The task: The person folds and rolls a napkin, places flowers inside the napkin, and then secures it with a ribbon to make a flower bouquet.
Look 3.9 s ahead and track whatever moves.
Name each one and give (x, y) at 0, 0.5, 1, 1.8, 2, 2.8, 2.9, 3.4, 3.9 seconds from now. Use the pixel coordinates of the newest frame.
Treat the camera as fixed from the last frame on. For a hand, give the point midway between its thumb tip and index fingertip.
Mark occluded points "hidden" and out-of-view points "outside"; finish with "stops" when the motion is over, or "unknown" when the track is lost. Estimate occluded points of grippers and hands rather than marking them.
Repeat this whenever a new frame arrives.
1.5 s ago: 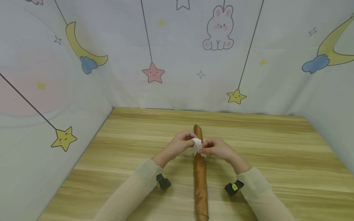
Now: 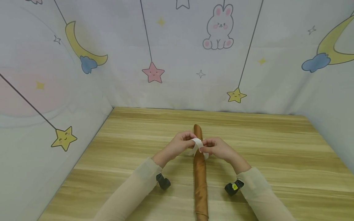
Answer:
right hand: (197, 148) (197, 147) (197, 148) (198, 146) (197, 146) (199, 140) stops

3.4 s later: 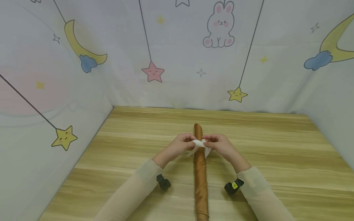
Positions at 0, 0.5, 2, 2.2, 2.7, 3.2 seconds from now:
right hand: (200, 140) (200, 142) (207, 140) stops

